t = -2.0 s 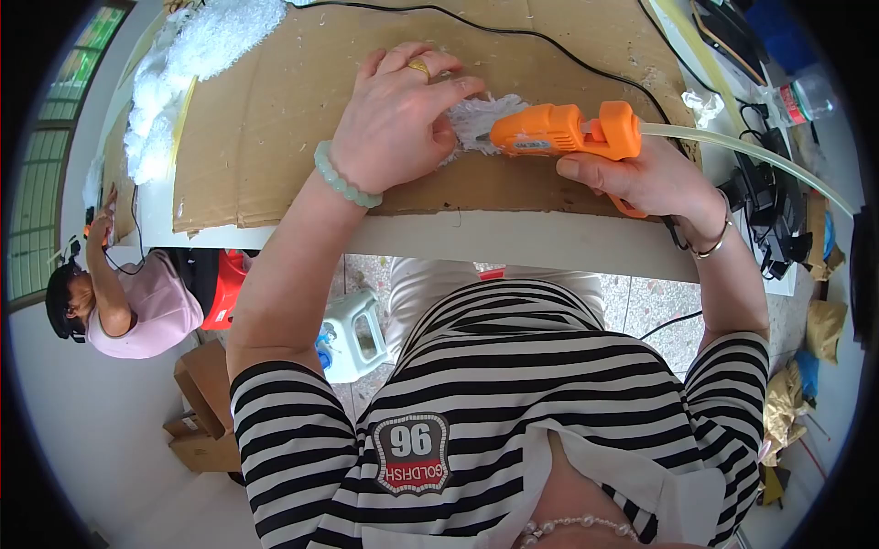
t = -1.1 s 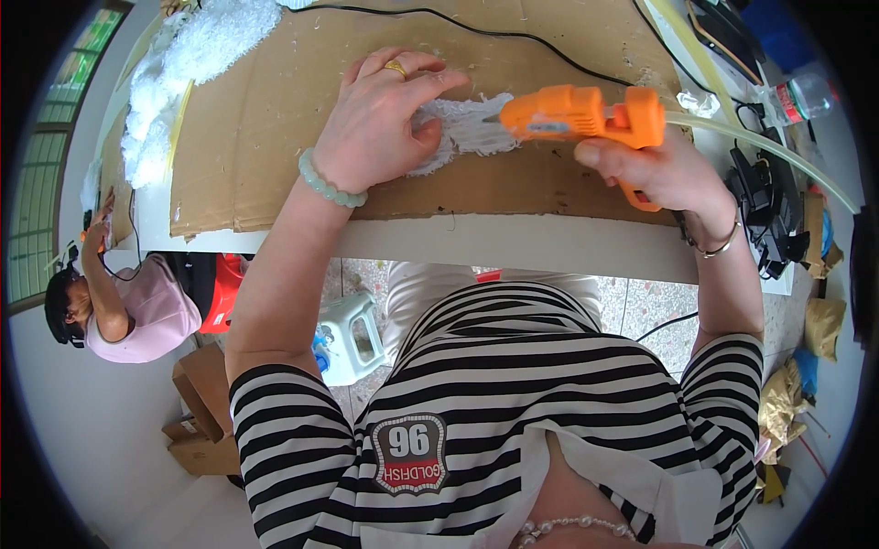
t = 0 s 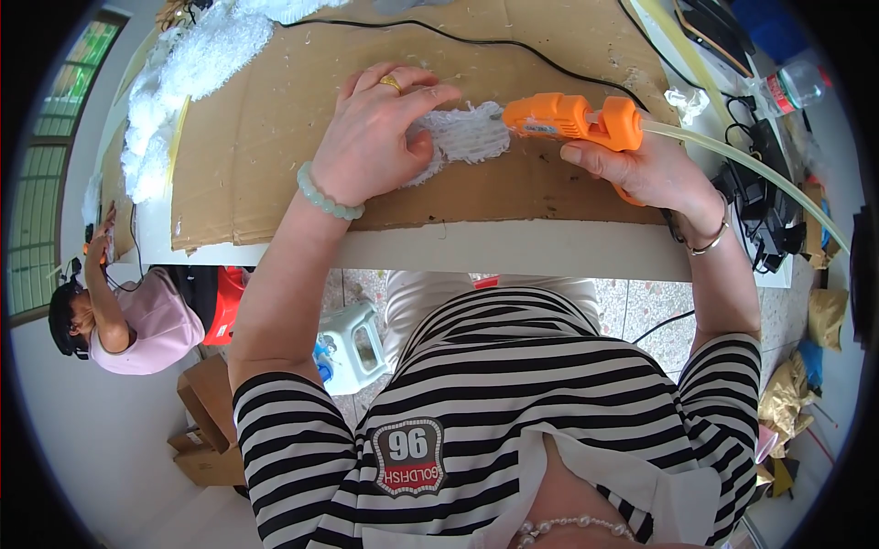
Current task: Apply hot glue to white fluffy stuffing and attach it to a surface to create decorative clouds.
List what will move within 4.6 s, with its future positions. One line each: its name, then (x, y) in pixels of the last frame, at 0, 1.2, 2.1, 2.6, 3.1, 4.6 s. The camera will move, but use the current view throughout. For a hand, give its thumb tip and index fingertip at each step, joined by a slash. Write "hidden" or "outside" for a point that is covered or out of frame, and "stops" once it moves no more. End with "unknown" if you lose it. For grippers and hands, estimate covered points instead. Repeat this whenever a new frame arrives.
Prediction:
orange hot glue gun: (577, 121) (650, 66) (640, 62) (645, 55) (641, 60) (542, 61)
white fluffy fabric piece: (442, 137) (439, 145) (428, 139) (432, 144) (435, 142) (409, 135)
left hand: (409, 127)/(452, 97) (467, 104)/(476, 105) (456, 144)/(475, 141) (398, 140)/(428, 130) (421, 138)/(481, 118) (428, 146)/(397, 84)
right hand: (564, 155)/(573, 144) (653, 54)/(624, 100) (649, 52)/(621, 85) (654, 43)/(618, 83) (650, 49)/(621, 93) (539, 44)/(493, 65)

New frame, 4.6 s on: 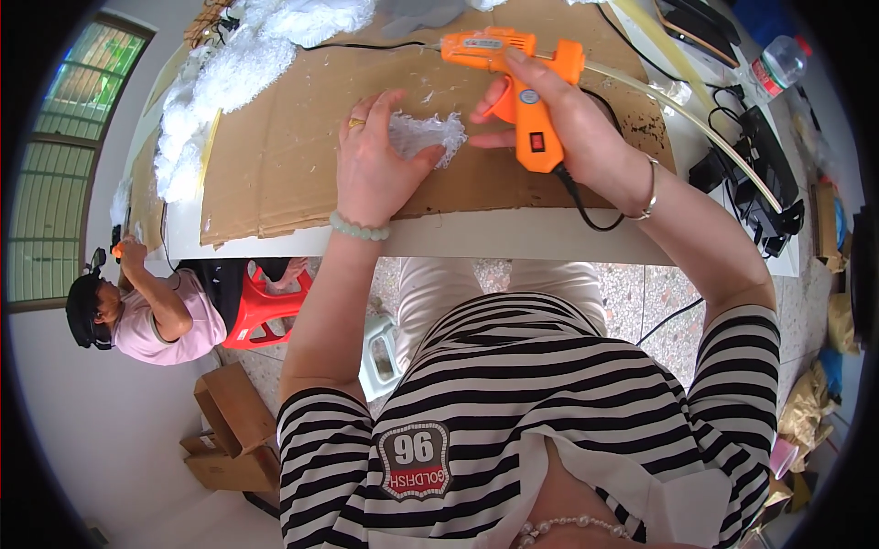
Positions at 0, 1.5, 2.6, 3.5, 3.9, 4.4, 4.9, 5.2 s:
orange hot glue gun: (519, 66) (476, 73) (490, 67) (476, 66) (482, 56) (515, 47) (534, 36) (532, 43)
white fluffy fabric piece: (415, 139) (415, 124) (423, 116) (420, 119) (416, 114) (433, 124) (408, 126) (408, 126)
left hand: (433, 149)/(403, 95) (421, 138)/(410, 88) (418, 142)/(418, 131) (417, 127)/(416, 97) (423, 128)/(415, 86) (429, 126)/(420, 84) (342, 55)/(348, 54) (308, 137)/(319, 154)
right hand: (512, 51)/(481, 74) (468, 66)/(448, 105) (476, 60)/(453, 71) (467, 61)/(450, 99) (473, 57)/(451, 79) (508, 43)/(486, 63) (531, 27)/(506, 58) (531, 36)/(505, 67)

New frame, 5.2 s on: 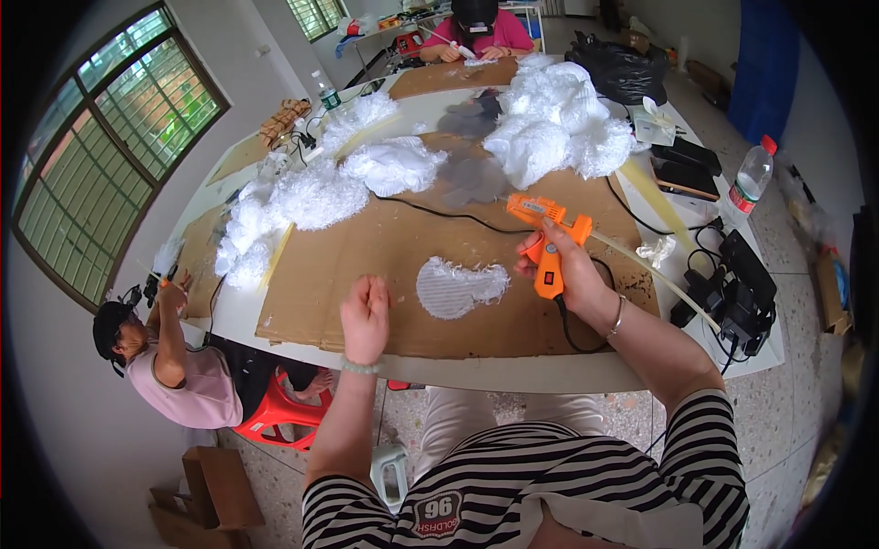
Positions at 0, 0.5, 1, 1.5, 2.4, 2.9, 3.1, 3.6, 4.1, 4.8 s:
orange hot glue gun: (551, 224) (535, 221) (480, 259) (483, 249) (473, 255) (468, 262) (472, 264) (506, 245) (511, 242) (515, 241)
left hand: (382, 279)/(387, 294) (397, 327)/(397, 313) (409, 271)/(408, 264) (424, 269)/(422, 270) (423, 270)/(424, 272) (422, 270)/(424, 269) (423, 269)/(425, 268) (420, 280)/(427, 276) (411, 266)/(429, 251) (385, 270)/(403, 244)
right hand: (551, 218)/(531, 243) (538, 219)/(518, 247) (466, 271)/(466, 276) (466, 266)/(470, 262) (457, 271)/(466, 274) (456, 277)/(477, 290) (459, 279)/(481, 291) (506, 235)/(505, 273) (512, 232)/(496, 265) (516, 229)/(501, 261)

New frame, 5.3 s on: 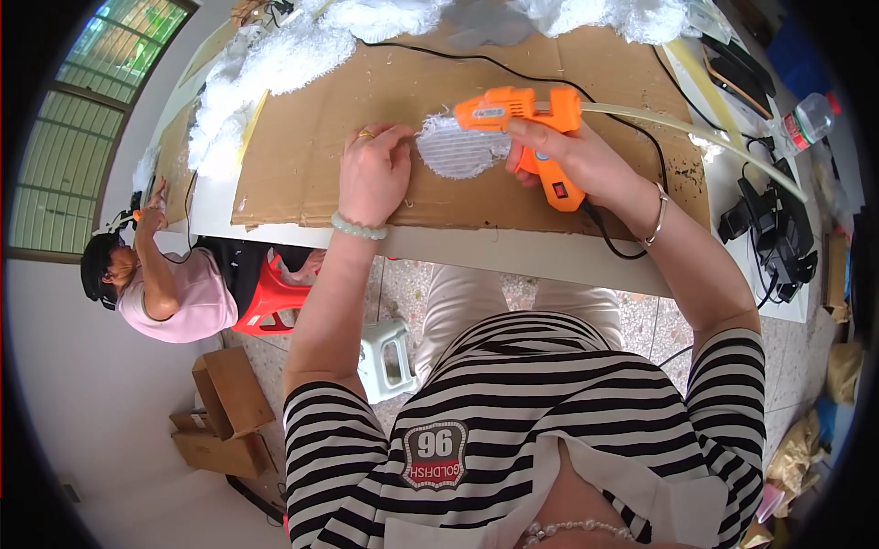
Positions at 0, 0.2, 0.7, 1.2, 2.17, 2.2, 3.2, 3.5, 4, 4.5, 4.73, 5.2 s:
orange hot glue gun: (529, 117) (503, 126) (490, 120) (488, 124) (546, 93) (548, 94) (552, 94) (552, 95) (550, 97) (545, 100) (521, 124) (493, 129)
left hand: (401, 144)/(413, 132) (411, 141)/(413, 131) (418, 133)/(417, 131) (418, 128)/(418, 124) (408, 160)/(426, 143) (409, 159)/(428, 141) (398, 117)/(413, 102) (365, 108)/(375, 80) (383, 121)/(408, 84) (398, 163)/(391, 161) (425, 166)/(419, 165) (418, 160)/(418, 158)
right hand: (514, 117)/(510, 146) (480, 140)/(493, 155) (466, 137)/(488, 153) (467, 143)/(487, 156) (547, 81)/(530, 129) stops

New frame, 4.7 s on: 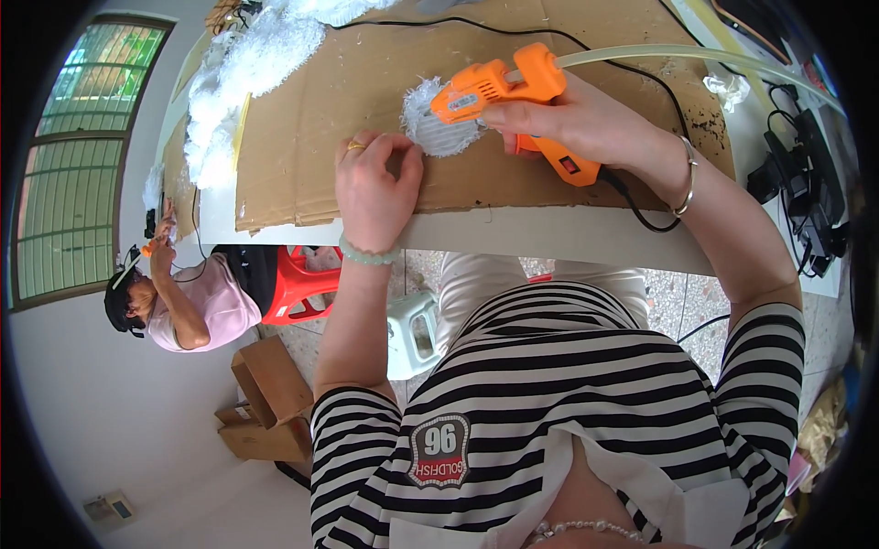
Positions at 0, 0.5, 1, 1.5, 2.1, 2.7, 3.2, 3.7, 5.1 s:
orange hot glue gun: (505, 91) (476, 99) (472, 95) (490, 105) (522, 98) (535, 92) (529, 29) (527, 37) (542, 80)
white fluffy fabric piece: (450, 121) (446, 121) (446, 125) (441, 118) (450, 115) (454, 113) (462, 110) (475, 107) (459, 104)
left hand: (413, 148)/(406, 148) (405, 143)/(405, 141) (411, 141)/(409, 142) (411, 140)/(409, 142) (407, 138)/(406, 136) (408, 137)/(403, 134) (453, 160)/(453, 148) (443, 120)/(445, 117) (455, 160)/(460, 146)
right hand: (486, 107)/(489, 121) (455, 125)/(470, 131) (451, 119)/(473, 130) (471, 135)/(491, 139) (502, 125)/(518, 130) (515, 117)/(533, 127) (519, 20)/(504, 69) (513, 30)/(491, 55) (526, 98)/(548, 112)

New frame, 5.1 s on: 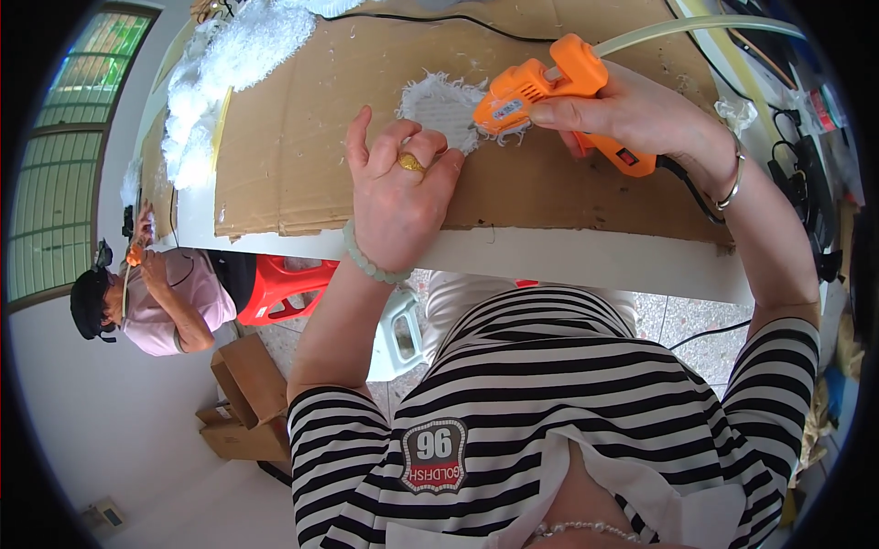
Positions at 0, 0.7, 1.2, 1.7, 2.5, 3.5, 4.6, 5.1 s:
orange hot glue gun: (547, 93) (548, 91) (536, 101) (518, 103) (530, 45) (542, 45) stops
white fluffy fabric piece: (453, 113) (448, 115) (448, 119) (444, 111) (450, 116) (455, 113) (465, 88) (469, 89)
left hand: (445, 171)/(451, 157) (442, 177)/(452, 165) (443, 176)/(451, 166) (438, 159)/(438, 157) (402, 108)/(400, 104) (397, 172)/(386, 166) (414, 76)/(415, 71) (404, 98)/(399, 98)
right hand: (529, 113)/(548, 126) (529, 116)/(559, 133) (518, 133)/(552, 142) (500, 127)/(527, 142) (522, 32)/(497, 54) (536, 31)/(515, 64) (526, 27)/(509, 84) (529, 32)/(511, 73)

